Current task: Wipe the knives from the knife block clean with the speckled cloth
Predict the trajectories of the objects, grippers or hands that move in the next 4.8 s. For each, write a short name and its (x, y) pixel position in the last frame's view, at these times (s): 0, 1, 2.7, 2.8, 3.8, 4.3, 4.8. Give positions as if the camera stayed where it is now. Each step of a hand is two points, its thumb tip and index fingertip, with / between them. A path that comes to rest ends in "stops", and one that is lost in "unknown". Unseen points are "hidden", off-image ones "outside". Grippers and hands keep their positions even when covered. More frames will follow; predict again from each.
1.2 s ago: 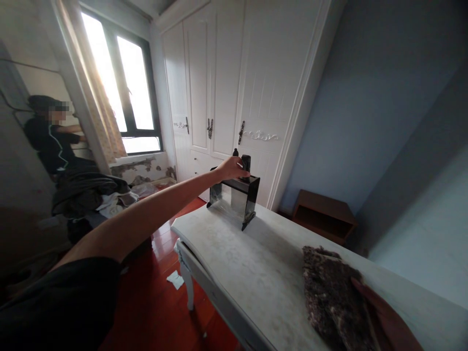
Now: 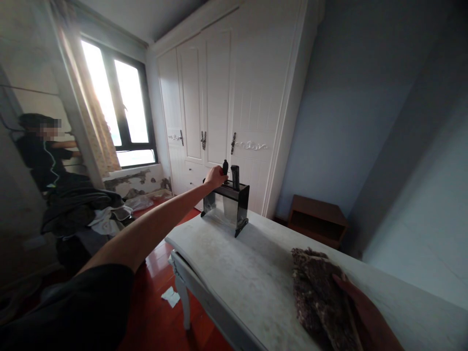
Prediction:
honing steel with black handle: (224, 173) (225, 162) (314, 209) (319, 232) (346, 263) (355, 278) (356, 283)
brown speckled cloth: (322, 295) (319, 294) (320, 298) (322, 297) (337, 285) (336, 288) (335, 290)
left hand: (226, 177)/(224, 175) (225, 156)/(224, 154) (310, 198)/(303, 192) (309, 226)/(299, 219) (317, 270)/(308, 274) (314, 274)/(316, 274) (311, 273)/(316, 267)
right hand: (329, 275)/(322, 275) (329, 274)/(320, 272) (337, 270)/(325, 263) (343, 271)/(326, 264) (361, 300)/(361, 269) (336, 286)/(344, 271) (339, 288)/(341, 272)

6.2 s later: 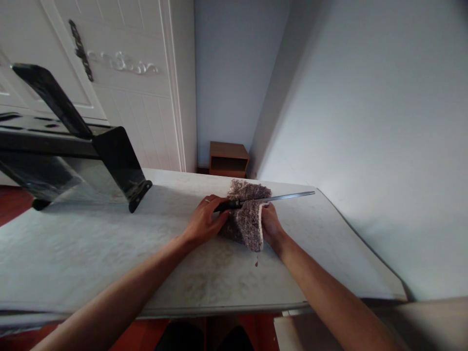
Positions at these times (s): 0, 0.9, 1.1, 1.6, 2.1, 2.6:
honing steel with black handle: (260, 200) (255, 204) (258, 201) (255, 202) (258, 197) (256, 187)
left hand: (226, 211)/(229, 202) (223, 209)/(226, 206) (226, 211)/(230, 201) (226, 209)/(228, 205) (226, 206)/(227, 210) (226, 204)/(226, 212)
right hand: (248, 209)/(249, 204) (245, 209)/(246, 198) (246, 209)/(246, 199) (244, 213)/(243, 201) (242, 213)/(244, 207) (239, 214)/(239, 207)

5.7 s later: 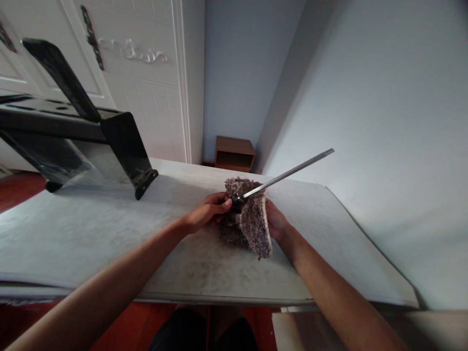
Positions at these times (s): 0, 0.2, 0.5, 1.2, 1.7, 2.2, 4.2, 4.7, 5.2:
honing steel with black handle: (266, 185) (272, 189) (273, 191) (271, 191) (276, 201) (275, 196) (264, 186) (247, 171) (256, 185)
left hand: (236, 202)/(225, 208) (238, 207)/(229, 208) (240, 206)/(230, 205) (237, 207)/(226, 202) (240, 211)/(232, 209) (237, 206)/(233, 205) (236, 197)/(232, 202) (225, 189)/(221, 197) (231, 193)/(224, 204)

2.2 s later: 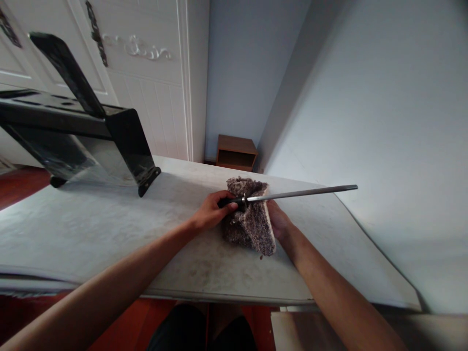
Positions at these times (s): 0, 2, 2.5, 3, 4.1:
honing steel with black handle: (278, 196) (268, 186) (250, 170) (259, 184) (257, 195)
brown speckled cloth: (249, 217) (251, 216) (251, 214) (251, 209) (252, 208)
left hand: (240, 205)/(236, 203) (239, 196)/(234, 201) (228, 187)/(223, 195) (234, 192)/(227, 203) (229, 192)/(230, 190)
right hand: (249, 201)/(245, 196) (252, 196)/(242, 195) (255, 194)/(247, 197) stops

